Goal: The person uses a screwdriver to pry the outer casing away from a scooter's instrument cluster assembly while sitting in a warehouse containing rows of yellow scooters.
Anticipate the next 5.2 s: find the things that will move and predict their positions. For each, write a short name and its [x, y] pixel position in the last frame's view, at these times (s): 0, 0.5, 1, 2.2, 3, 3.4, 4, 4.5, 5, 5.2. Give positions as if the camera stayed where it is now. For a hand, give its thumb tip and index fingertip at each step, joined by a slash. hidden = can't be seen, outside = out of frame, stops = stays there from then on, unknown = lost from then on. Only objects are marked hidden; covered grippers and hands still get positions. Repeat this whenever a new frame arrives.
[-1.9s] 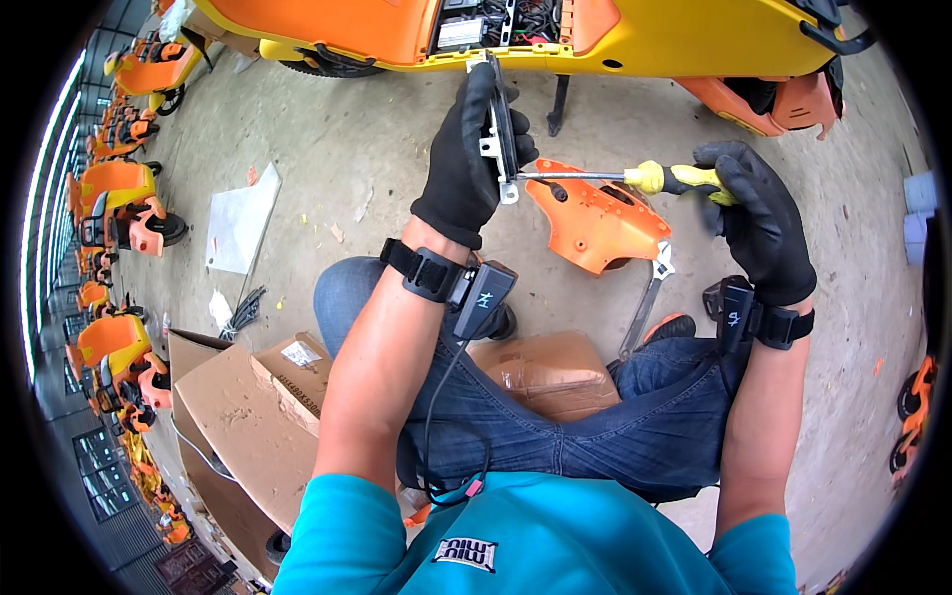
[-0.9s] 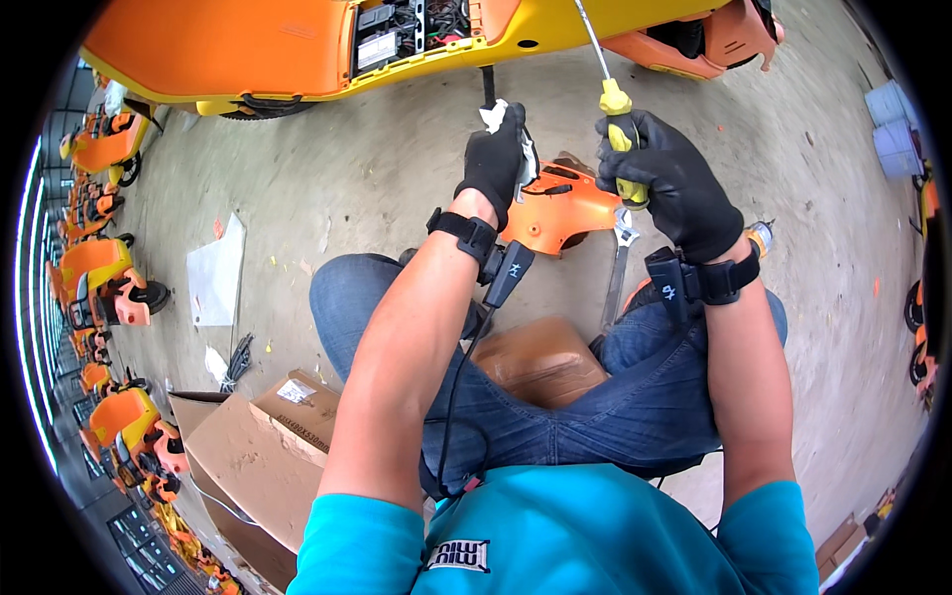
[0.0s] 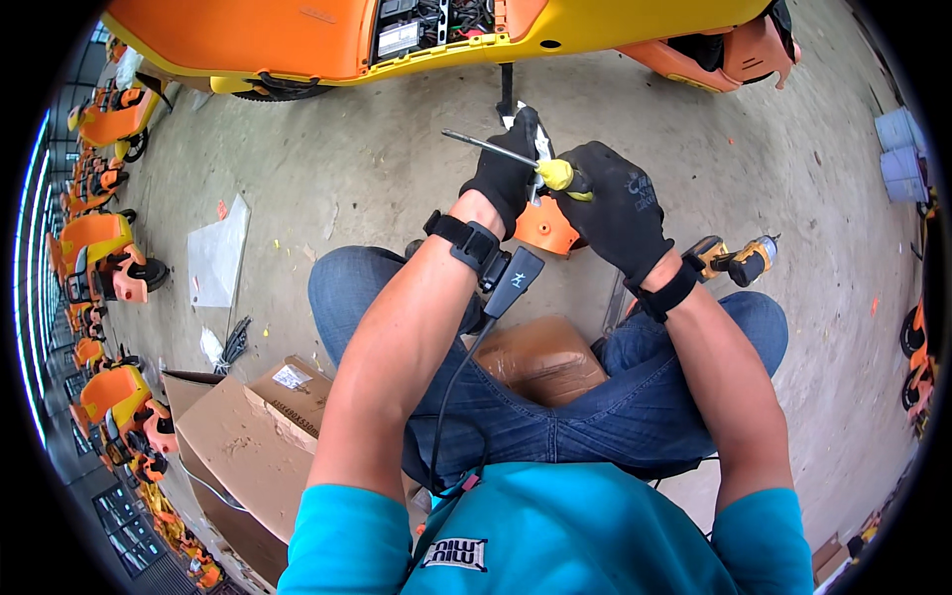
yellow and black screwdriver: [553, 173] [574, 155] [623, 107] [587, 139] [608, 120] [606, 124] [592, 123] [580, 117] [597, 101] [579, 117]
black oval instrument cluster with metal bracket: [535, 146] [471, 119] [471, 118] [476, 106] [533, 94] [519, 100] [392, 105] [351, 124] [356, 139] [364, 140]
left hand: [531, 107]/[544, 131] [455, 81]/[470, 107] [446, 80]/[482, 92] [455, 83]/[496, 66] [536, 119]/[542, 122] [542, 128]/[548, 84] [459, 112]/[445, 54] [409, 115]/[380, 73] [422, 123]/[384, 73] [434, 124]/[396, 72]
right hand: [562, 190]/[564, 168] [581, 186]/[588, 179] [600, 141]/[596, 140] [571, 166]/[557, 177] [568, 167]/[577, 151] [569, 178]/[567, 152] [603, 174]/[610, 125] [642, 155]/[634, 121] [675, 119]/[659, 101] [654, 129]/[638, 114]

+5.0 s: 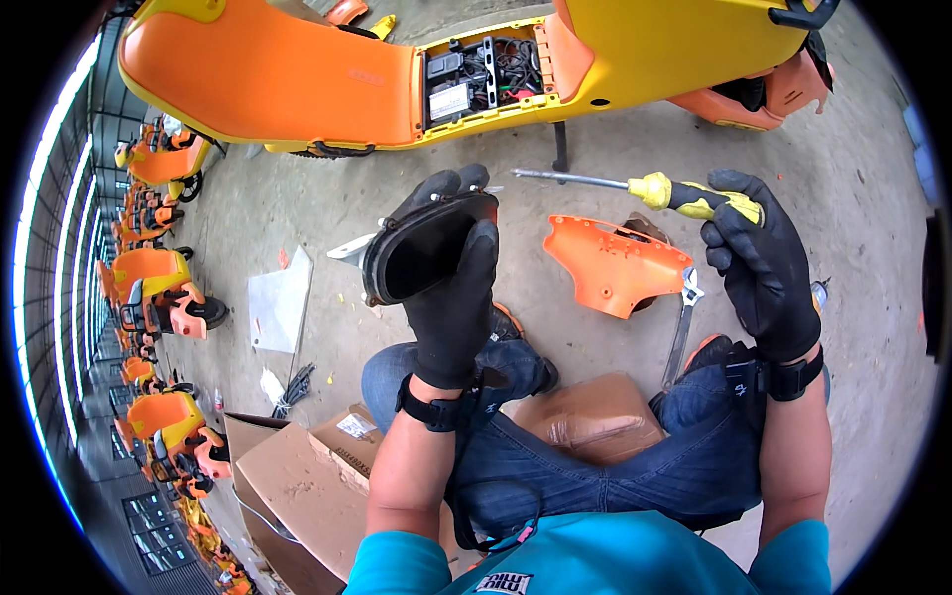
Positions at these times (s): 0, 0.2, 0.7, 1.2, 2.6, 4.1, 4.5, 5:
yellow and black screwdriver: [654, 190] [638, 209] [632, 208] [614, 221] hidden hidden hidden [814, 398]
small taped brown cardboard box: [589, 419] [589, 419] [589, 419] [589, 419] [589, 419] [597, 442] [598, 459] [627, 459]
left hand: [489, 230]/[446, 177] [501, 231]/[458, 177] [505, 235]/[464, 182] [490, 232]/[468, 190] [335, 215]/[337, 183] [445, 467]/[442, 465] [488, 491]/[486, 489] [450, 463]/[450, 453]
right hand: [729, 208]/[713, 184] [709, 220]/[694, 199] [706, 219]/[687, 201] [694, 232]/[670, 238] unknown

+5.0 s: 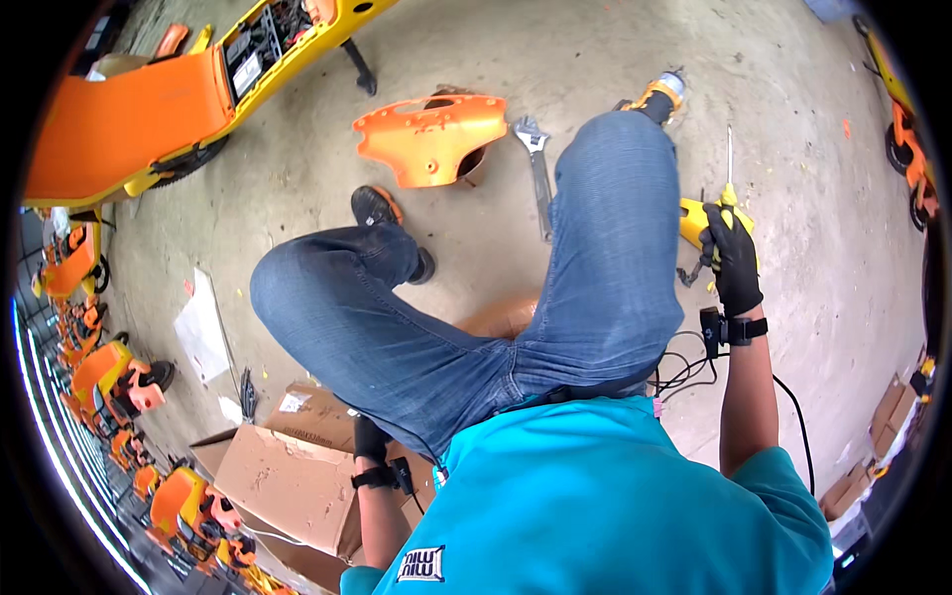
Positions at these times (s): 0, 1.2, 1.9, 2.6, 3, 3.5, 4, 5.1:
yellow and black screwdriver: [729, 204] hidden [673, 27] [398, 16] [430, 18] [466, 32] [452, 42] [444, 40]
black oval instrument cluster with metal bracket: hidden [291, 124] [299, 128] [291, 144] [307, 126] [295, 109] [295, 114] [296, 140]
left hand: [384, 402]/[384, 393] [360, 135]/[330, 94] [354, 135]/[340, 110] [315, 138]/[329, 126] [331, 136]/[334, 114] [325, 117]/[327, 87] [345, 123]/[318, 89] [352, 130]/[294, 89]

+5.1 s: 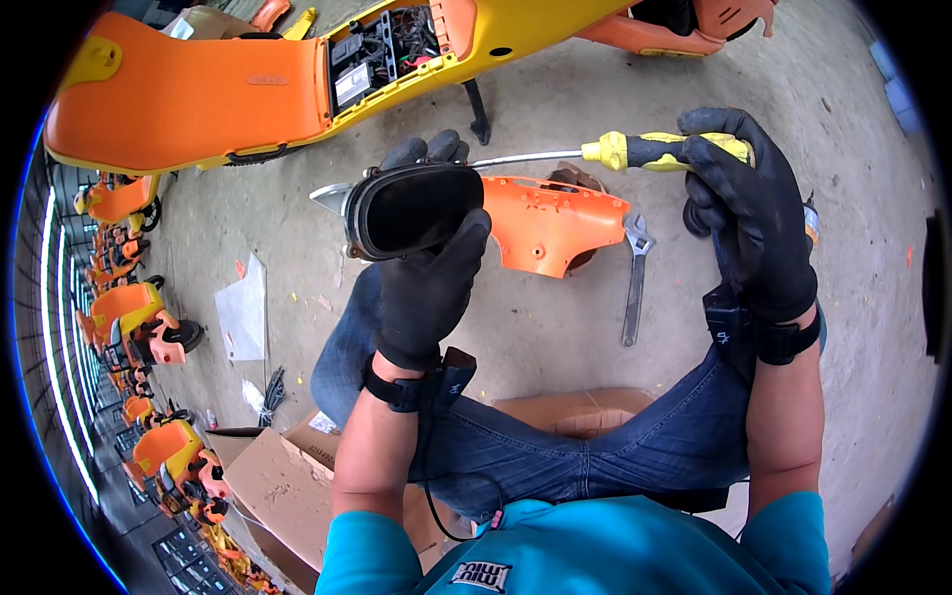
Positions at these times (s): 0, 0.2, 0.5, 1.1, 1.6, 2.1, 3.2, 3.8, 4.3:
yellow and black screwdriver: [613, 150] [608, 152] [600, 162] [584, 169] [577, 170] [578, 169] [581, 163] stops
black oval instrument cluster with metal bracket: [414, 210] [415, 216] [423, 224] [407, 230] stops
left hand: [484, 220]/[420, 143] [485, 224]/[418, 147] [477, 225]/[443, 159] [464, 234]/[444, 170] [462, 231]/[437, 173] [461, 237]/[448, 180] [459, 232]/[439, 172] stops
right hand: [703, 146]/[684, 127] [700, 145]/[678, 131] [691, 147]/[667, 159] [659, 176]/[651, 160] [674, 162]/[647, 164] [677, 153]/[645, 148] [681, 146]/[650, 138] [682, 137]/[648, 133] [682, 128]/[649, 122]

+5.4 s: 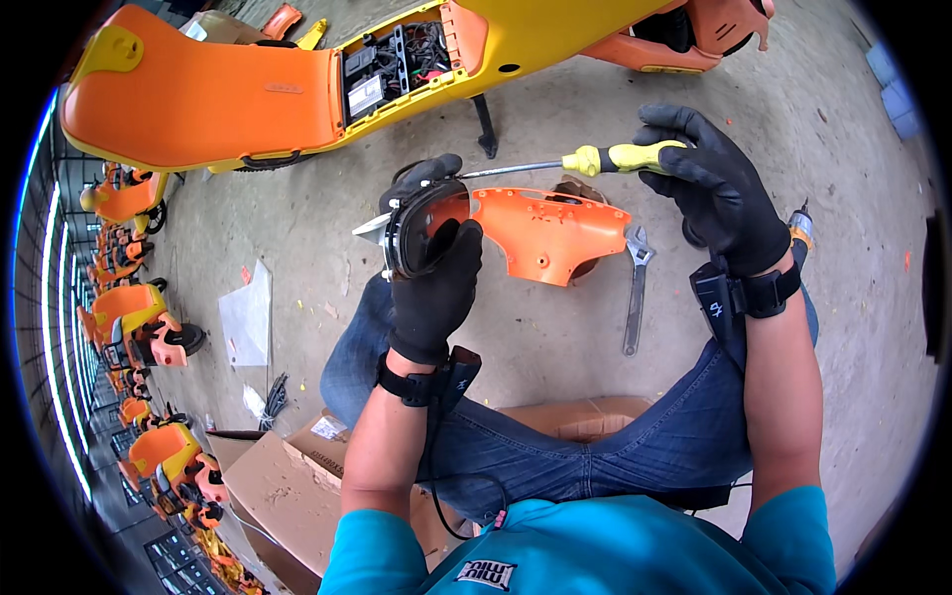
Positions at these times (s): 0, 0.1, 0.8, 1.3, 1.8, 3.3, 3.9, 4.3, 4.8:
yellow and black screwdriver: [588, 161] [588, 164] [601, 157] [608, 229] [612, 260] [601, 119] [551, 149] [546, 162] [543, 169]
black oval instrument cluster with metal bracket: [425, 226] [426, 227] [431, 224] [460, 213] [480, 218] [388, 193] [387, 199] [384, 208] [400, 210]
left hand: [470, 233]/[453, 176] [469, 233]/[455, 177] [481, 220]/[459, 177] [516, 241]/[493, 173] [527, 253]/[514, 189] [415, 196]/[395, 151] [428, 196]/[394, 150] [427, 204]/[406, 159] [441, 212]/[424, 176]
right hand: [675, 124]/[644, 115] [671, 132]/[643, 125] [685, 145]/[665, 127] [594, 184]/[589, 175] [549, 216]/[548, 205] [692, 111]/[655, 92] [629, 146]/[605, 129] [633, 171]/[604, 152] [605, 178]/[601, 153]

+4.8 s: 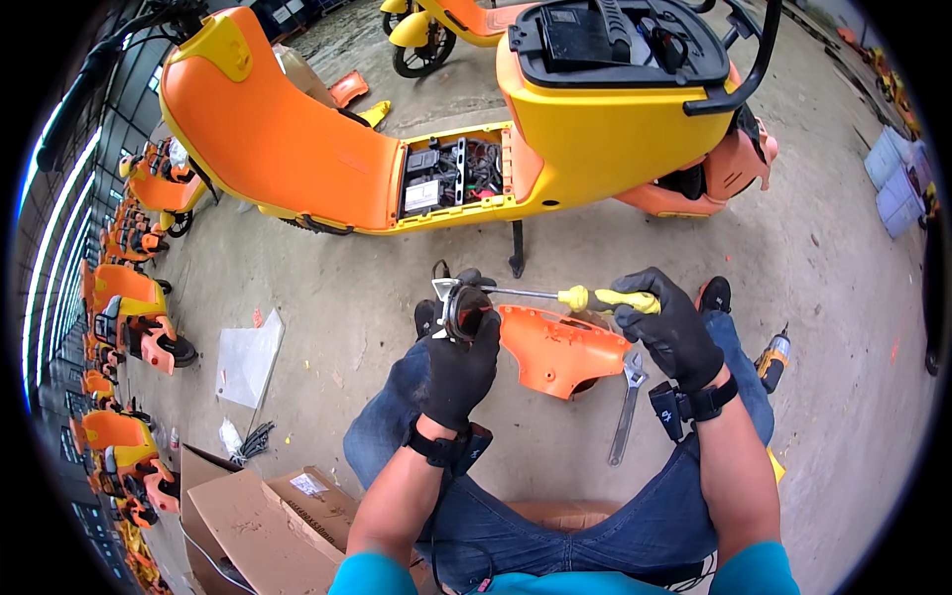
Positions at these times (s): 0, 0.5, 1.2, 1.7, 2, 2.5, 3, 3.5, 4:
black oval instrument cluster with metal bracket: [461, 309] [480, 313] [468, 307] [476, 306] [477, 304] [484, 303] stops
right hand: [622, 312]/[621, 292] [624, 342]/[618, 316] [626, 303]/[616, 314] [633, 300]/[624, 297] [641, 298]/[633, 283] [647, 290]/[630, 281] [641, 294]/[628, 283] [649, 292]/[632, 288] [660, 281]/[635, 283]

